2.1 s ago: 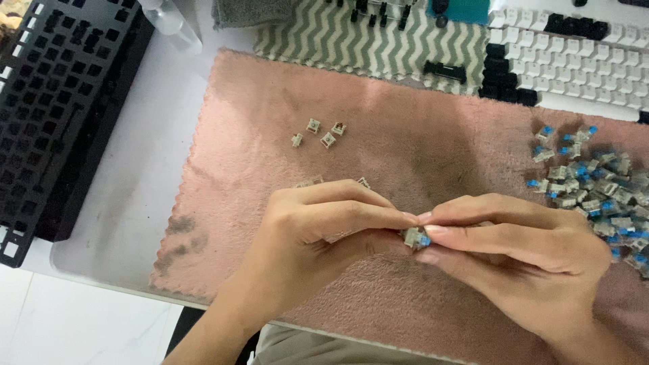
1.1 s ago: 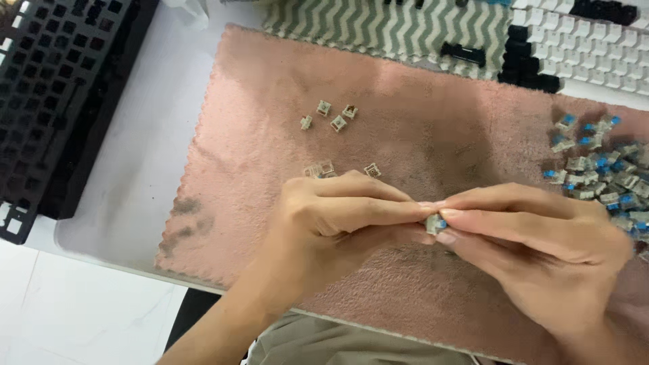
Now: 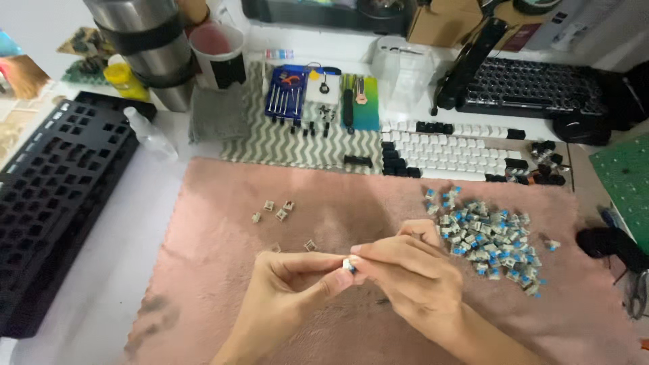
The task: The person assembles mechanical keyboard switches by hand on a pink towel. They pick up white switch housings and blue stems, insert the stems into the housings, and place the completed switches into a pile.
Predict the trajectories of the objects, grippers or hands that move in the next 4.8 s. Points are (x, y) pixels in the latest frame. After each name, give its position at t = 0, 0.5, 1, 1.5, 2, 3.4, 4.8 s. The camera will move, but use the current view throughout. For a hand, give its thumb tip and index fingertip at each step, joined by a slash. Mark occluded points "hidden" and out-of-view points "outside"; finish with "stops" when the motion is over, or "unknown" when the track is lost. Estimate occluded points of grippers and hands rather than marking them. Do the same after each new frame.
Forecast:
assembled switch with blue stem: (349, 265) (363, 271) (365, 270) (368, 274) (370, 272) hidden hidden
white switch bottom housing: (310, 245) (310, 245) (310, 245) (310, 245) (310, 245) (310, 245) (352, 265)
left hand: (351, 276)/(359, 266) (356, 275)/(367, 267) (358, 276)/(367, 271) (367, 285)/(376, 275) (366, 281)/(370, 274) (257, 242)/(264, 233) (351, 272)/(353, 258)
right hand: (365, 266)/(351, 264) (379, 271)/(362, 263) (374, 275)/(365, 264) (375, 276)/(371, 267) (377, 275)/(389, 270) (453, 226)/(447, 217) (379, 242)/(366, 235)

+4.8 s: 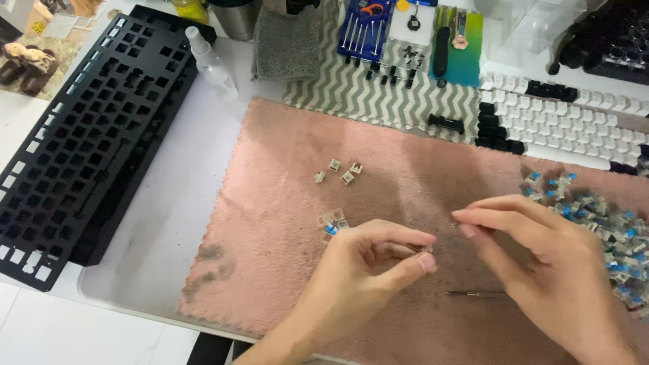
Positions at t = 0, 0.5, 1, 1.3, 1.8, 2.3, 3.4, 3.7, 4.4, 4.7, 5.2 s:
white switch bottom housing: (426, 249) (435, 244) (443, 256) (446, 266) (445, 277) (400, 289) (404, 305) stops
blue switch stem: (347, 230) (347, 230) (347, 230) (347, 230) (347, 230) (347, 230) (347, 230) (348, 233) (429, 214) (438, 225) (441, 243)
small metal spring: (455, 223) (464, 254) (454, 252) (456, 263) (457, 277) hidden hidden hidden hidden hidden hidden
left hand: (432, 262)/(434, 245) (431, 255)/(443, 237) (442, 270)/(447, 245) (449, 286)/(448, 261) (449, 293)/(454, 270) (398, 306)/(398, 284) (398, 320)/(405, 299) stops
right hand: (471, 231)/(456, 220) (477, 260)/(479, 245) (464, 261)/(466, 246) (465, 272)/(462, 261) (463, 293)/(465, 282) (393, 242)/(387, 227) (389, 228)/(373, 215) (352, 239)/(349, 229) (438, 224)/(432, 210) (439, 240)/(439, 223) (439, 256)/(449, 243)

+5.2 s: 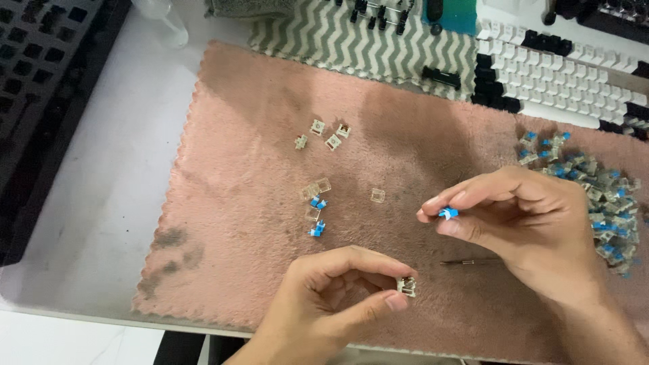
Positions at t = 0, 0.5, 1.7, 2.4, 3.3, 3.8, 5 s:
blue switch stem: (448, 213) (430, 204) (380, 195) (371, 196) (410, 195) (454, 248) (433, 287)
clear switch top housing: (378, 195) (378, 195) (378, 195) (374, 197) (407, 195) (450, 245) (431, 284)
left hand: (402, 305)/(408, 276) (403, 306)/(410, 277) (403, 307)/(411, 278) (402, 308)/(409, 281) (397, 293)/(403, 272) (399, 299)/(409, 274) (389, 302)/(395, 265)
right hand: (442, 227)/(456, 213) (433, 211)/(430, 202) (396, 199)/(386, 196) (384, 200)/(381, 198) (414, 208)/(405, 189) (449, 260)/(451, 240) (431, 304)/(430, 282)

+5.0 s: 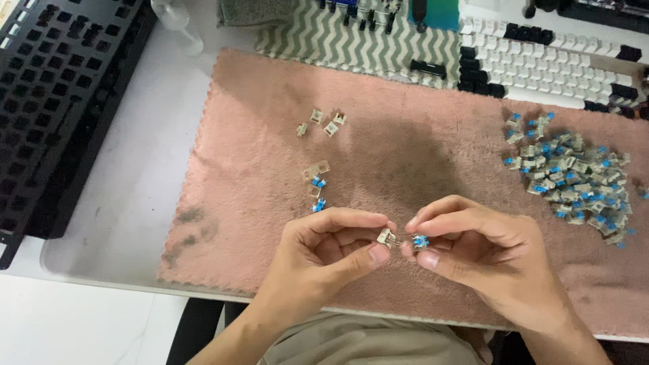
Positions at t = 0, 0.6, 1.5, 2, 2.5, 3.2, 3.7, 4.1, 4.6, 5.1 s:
white switch bottom housing: (386, 238) (385, 239) (387, 243) (395, 250) (393, 249) (400, 257) (403, 259) (407, 271) (408, 275) (413, 264)
blue switch stem: (420, 241) (417, 236) (411, 244) (408, 246) (406, 250) (413, 258) (415, 260) (417, 271) (415, 275) (423, 265)
clear switch top housing: (420, 242) (417, 236) (411, 245) (404, 249) (402, 249) (408, 258) (411, 259) (413, 271) (413, 275) (419, 265)
left hand: (381, 257)/(385, 225) (381, 261)/(382, 232) (386, 263)/(384, 235) (394, 267)/(382, 225) (395, 264)/(374, 207) (393, 275)/(391, 262) (398, 276)/(388, 234) (393, 273)/(398, 252) (393, 273)/(404, 262) (399, 268)/(402, 234)
right hand: (421, 262)/(417, 238) (427, 252)/(423, 226) (423, 252)/(401, 239) (413, 254)/(397, 249) (407, 267)/(404, 245) (411, 263)/(412, 251) (414, 266)/(415, 253) (417, 280)/(418, 265) (415, 283)/(416, 271) (431, 274)/(425, 256)

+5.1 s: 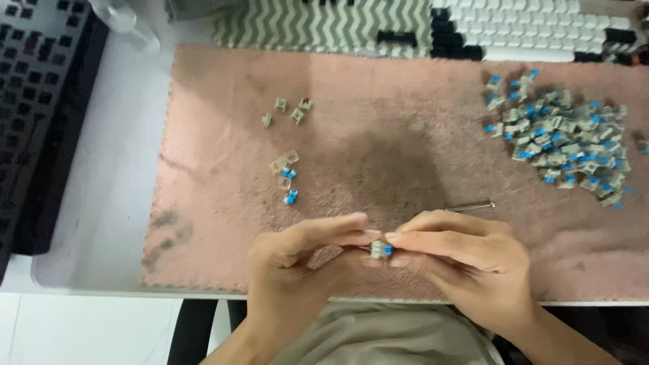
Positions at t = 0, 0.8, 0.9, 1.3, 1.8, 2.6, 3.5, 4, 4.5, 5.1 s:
white switch bottom housing: (377, 249) (481, 234) hidden hidden hidden hidden hidden hidden hidden hidden
white switch bottom housing: (297, 115) (297, 115) (297, 115) hidden hidden (385, 73) (412, 114) (403, 118) (393, 104) (341, 41)
left hand: (364, 254)/(361, 221) (471, 246)/(453, 213) (502, 241)/(482, 203) (353, 124)/(365, 113) (294, 110)/(294, 102) (387, 83)/(392, 71) (408, 110)/(429, 110) (397, 116)/(419, 116) (384, 104)/(406, 101) (319, 40)/(351, 29)
right hand: (398, 258)/(389, 241) (508, 239)/(507, 221) (519, 233)/(514, 219) (631, 120)/(632, 104) (474, 120)/(467, 91) (425, 104)/(421, 100) (433, 107)/(430, 98) (421, 109)/(417, 103) (406, 115)/(395, 95) (354, 56)/(335, 34)

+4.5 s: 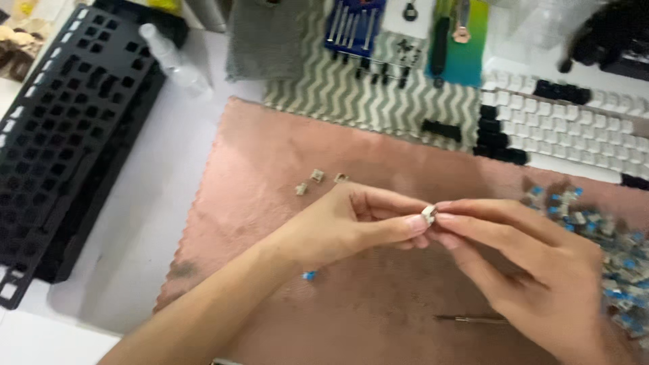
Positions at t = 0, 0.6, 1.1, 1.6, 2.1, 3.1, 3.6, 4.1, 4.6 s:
white switch bottom housing: (429, 214) (357, 151) (336, 135) (323, 131) (325, 131) (370, 134) (369, 135) (372, 140) (368, 142)
blue switch stem: hidden hidden hidden hidden hidden hidden (445, 237) (438, 234) (417, 233)
small metal spring: hidden hidden (373, 130) (364, 124) (364, 124) (364, 137) (368, 139) (375, 140) (380, 141)
left hand: (421, 226)/(442, 216) (369, 160)/(400, 143) (349, 141)/(378, 123) (342, 133)/(370, 117) (342, 132)/(370, 116) (351, 142)/(371, 133) (353, 145)/(376, 134) (359, 146)/(382, 133) (362, 149)/(387, 136)
right hand: (442, 240)/(435, 219) (400, 176)/(385, 152) (328, 265)/(317, 254) (335, 255)/(313, 244) (321, 271)/(308, 268) (472, 229)/(456, 208) (454, 247)/(445, 223) (443, 245)/(439, 236) (427, 240)/(418, 226)

